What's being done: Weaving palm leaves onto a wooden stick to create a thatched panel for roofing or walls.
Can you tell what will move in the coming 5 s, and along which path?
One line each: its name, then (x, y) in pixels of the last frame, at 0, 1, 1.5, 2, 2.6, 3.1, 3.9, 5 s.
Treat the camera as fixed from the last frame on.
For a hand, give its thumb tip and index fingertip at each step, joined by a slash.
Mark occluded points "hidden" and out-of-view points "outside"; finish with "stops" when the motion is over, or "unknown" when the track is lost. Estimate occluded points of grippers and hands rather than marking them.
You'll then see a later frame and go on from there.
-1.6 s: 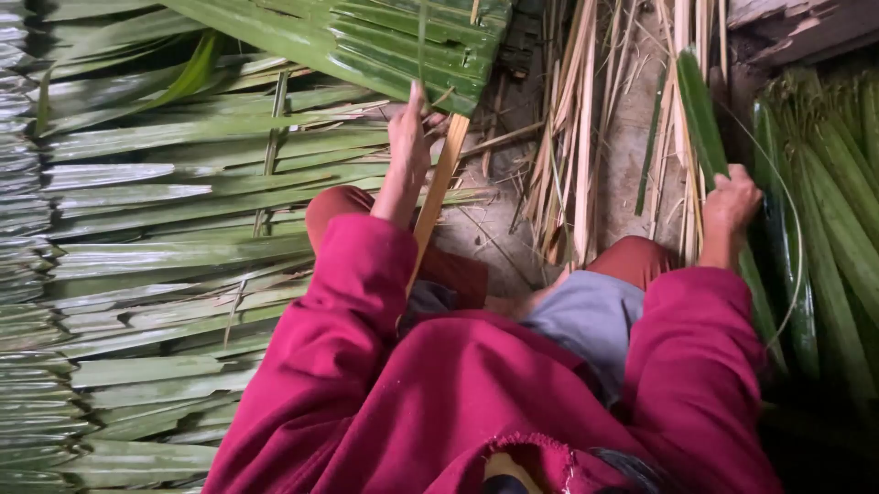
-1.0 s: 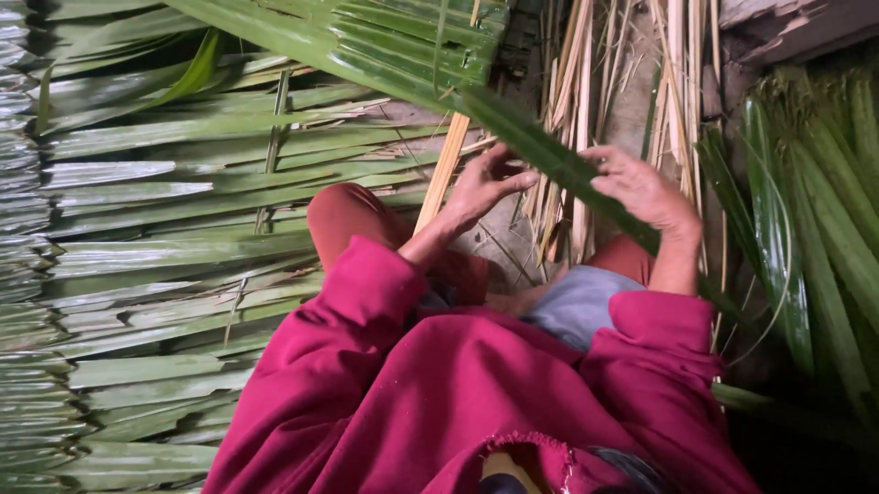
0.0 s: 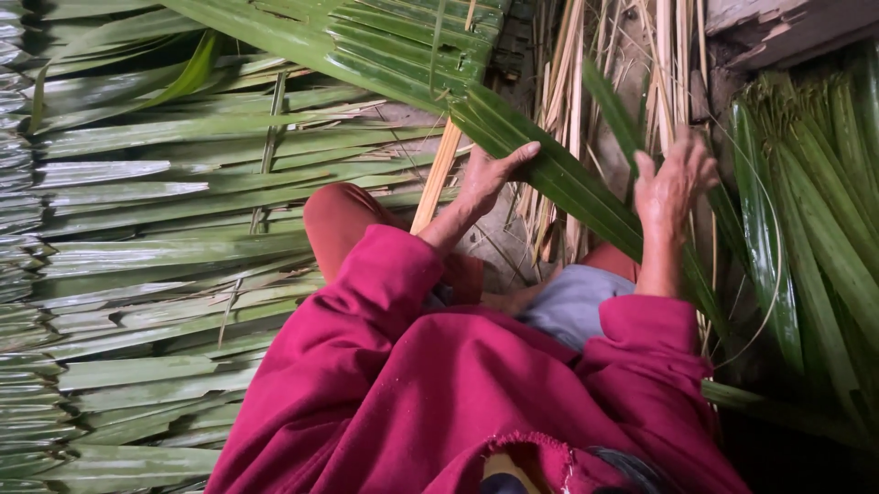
thatched palm leaf panel: (382, 41) (382, 41) (382, 41) (382, 41) (396, 53) (400, 49) (408, 51) (408, 51)
flat wooden stick: (435, 178) (435, 178) (435, 178) (435, 178) (417, 230) (425, 229) (429, 236) (429, 236)
broad green palm leaf: (580, 192) (574, 195) (570, 190) (499, 155) (498, 154) (496, 142) (482, 142) (481, 142)
narrow dark green palm leaf: (635, 148) (636, 176) stops
left hand: (542, 145)/(529, 136) (545, 150)/(533, 145) (506, 136)/(487, 133) (395, 103)/(397, 111) (391, 100)/(392, 105) (392, 91)/(396, 100) (393, 92)/(394, 98) (401, 95)/(397, 94)
right hand: (641, 154)/(681, 123) (563, 161)/(552, 137) (539, 150)/(526, 134) (479, 150)/(484, 134) (445, 180)/(436, 173) (449, 172)/(453, 182) (473, 132)/(492, 140) (461, 119)/(484, 139)

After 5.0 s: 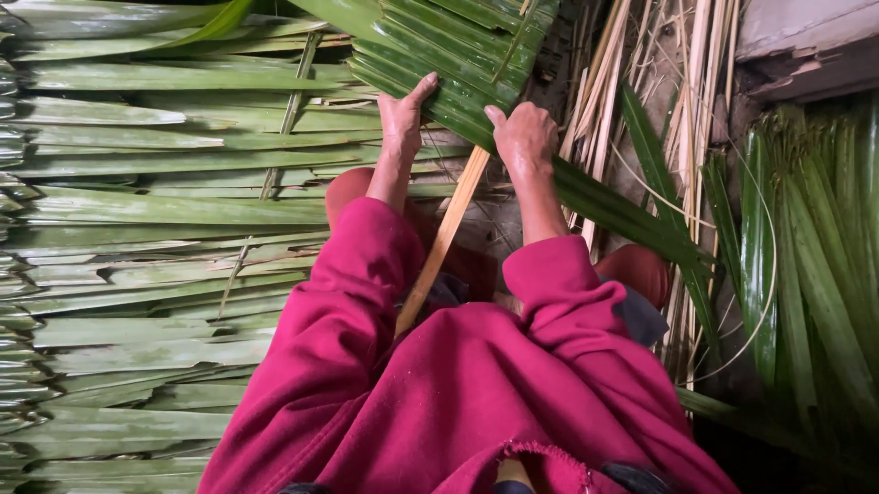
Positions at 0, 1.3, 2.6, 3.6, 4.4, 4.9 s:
broad green palm leaf: (508, 137) (508, 139) (473, 121) (393, 92) (399, 98) (406, 89)
left hand: (433, 79)/(428, 77) (480, 108)/(472, 111) (464, 111)/(461, 130) (421, 88)/(424, 95) (410, 82)/(419, 93) (413, 73)/(421, 79)
right hand: (491, 111)/(512, 134) (492, 111)/(505, 132) (486, 110)/(507, 118) (487, 113)/(502, 120) (511, 124)/(516, 113) (516, 109)/(511, 109)

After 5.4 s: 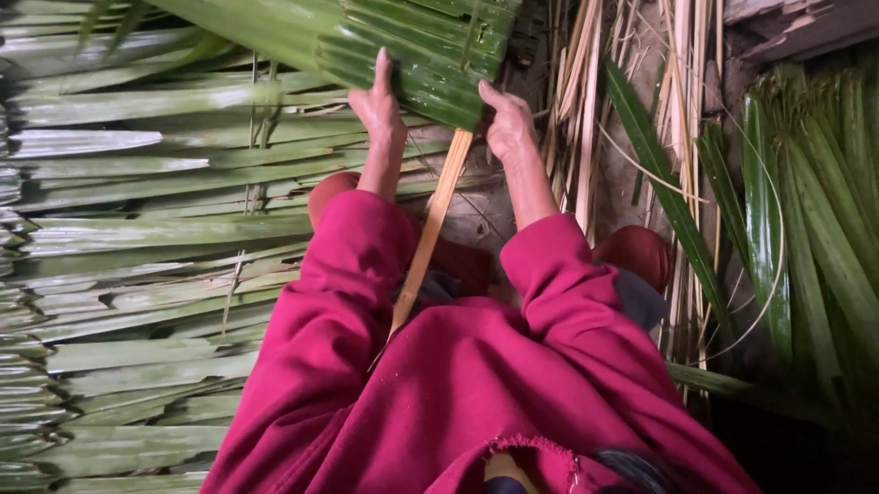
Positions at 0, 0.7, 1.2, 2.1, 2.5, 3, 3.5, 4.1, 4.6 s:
thatched palm leaf panel: (412, 22) (422, 20) (407, 22) (402, 4) outside outside outside outside outside
flat wooden stick: (435, 217) (439, 219) (439, 219) (445, 214) (441, 193) (447, 198) (442, 190) stops
broad green palm leaf: (371, 69) (376, 63) (374, 68) (380, 57) (373, 26) (371, 30) stops
thin binding strip: (471, 30) (471, 30) (471, 30) (471, 30) (471, 30) (471, 30) outside outside (576, 52)
left hand: (385, 56)/(394, 67) (399, 48)/(400, 77) (453, 78)/(451, 95) (468, 64)/(456, 54) (458, 38)/(456, 39) (467, 36)/(465, 45) (463, 25)/(457, 30) (461, 21)/(458, 34) (459, 22)/(462, 38)
right hand: (486, 86)/(480, 88) (482, 85)/(481, 82) (483, 84)/(484, 83) (498, 60)/(493, 59) (493, 32)/(487, 41) (512, 28)/(542, 47) outside outside/(499, 2) (489, 7)/outside

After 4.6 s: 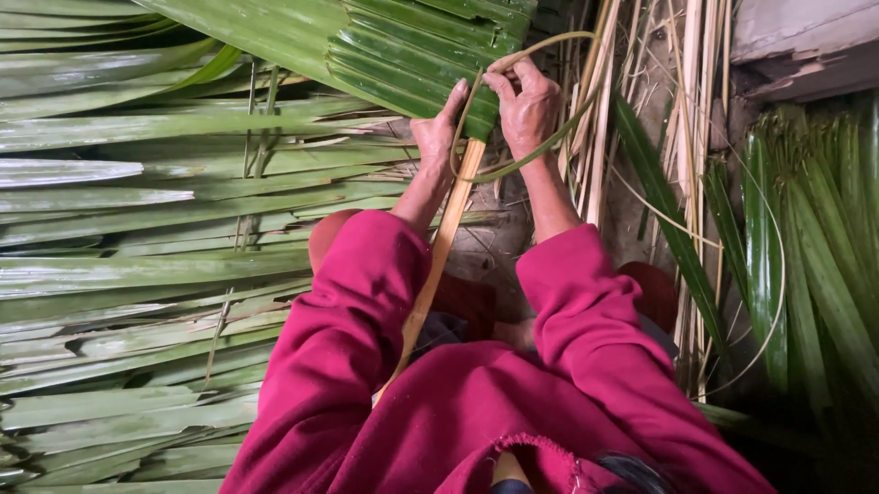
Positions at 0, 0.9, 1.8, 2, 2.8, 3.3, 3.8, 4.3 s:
thin binding strip: (570, 121) (501, 184) (484, 179) (435, 213) (438, 126) (448, 163) (496, 174) (491, 175)
left hand: (463, 87)/(464, 100) (463, 92)/(467, 105) (458, 95)/(452, 99) (461, 97)/(463, 109) (459, 78)/(464, 82) (462, 79)/(470, 89) stops
right hand: (489, 77)/(491, 70) (488, 82)/(489, 80) (482, 83)/(487, 95) (481, 84)/(487, 92) (484, 107)/(498, 92) (510, 126)/(516, 111) (492, 116)/(493, 99) (497, 113)/(491, 101)

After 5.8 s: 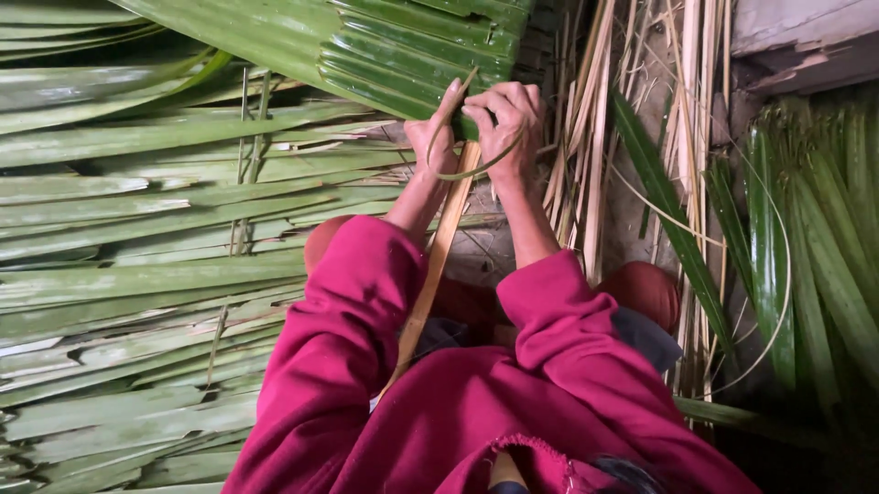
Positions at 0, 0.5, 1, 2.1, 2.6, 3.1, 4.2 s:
thin binding strip: (474, 173) (487, 126) (487, 36) (499, 49) (471, 15) (482, 23) (495, 32)
right hand: (469, 108)/(471, 103) (489, 112)/(487, 112) (463, 145)/(468, 144) (514, 35)/(513, 24) (492, 30)/(491, 28) (479, 123)/(478, 109) (460, 125)/(466, 140)

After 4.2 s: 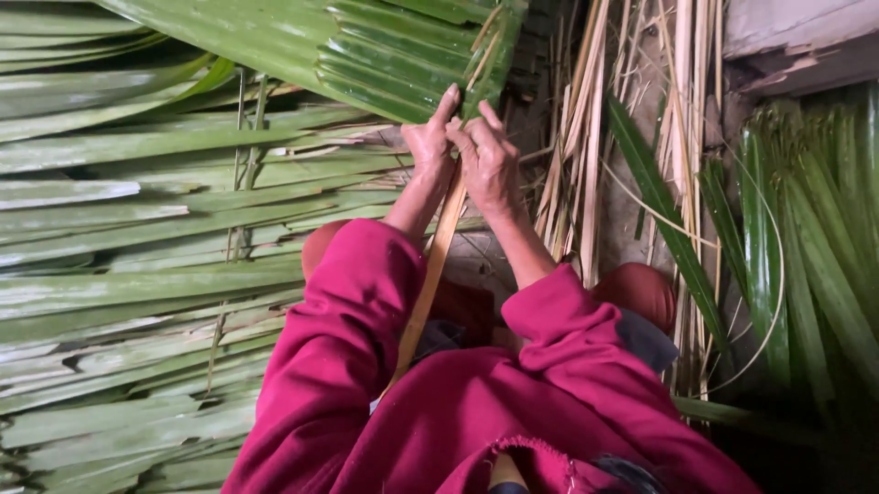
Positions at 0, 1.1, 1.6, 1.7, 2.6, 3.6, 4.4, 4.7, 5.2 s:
thatched palm leaf panel: (379, 41) (382, 46) (387, 45) (383, 45) (382, 51) (385, 58) stops
thin binding strip: (488, 34) (516, 58) (523, 61) (524, 59) (549, 88) (550, 92) (535, 92) (531, 87) (503, 84)
right hand: (454, 126)/(460, 141) (456, 142)/(466, 148) (450, 145)/(453, 135) (457, 135)/(460, 140) (454, 142)/(454, 140) (453, 160)/(457, 157) (448, 180)/(450, 173) (447, 181)/(452, 172) (436, 178)/(440, 177)

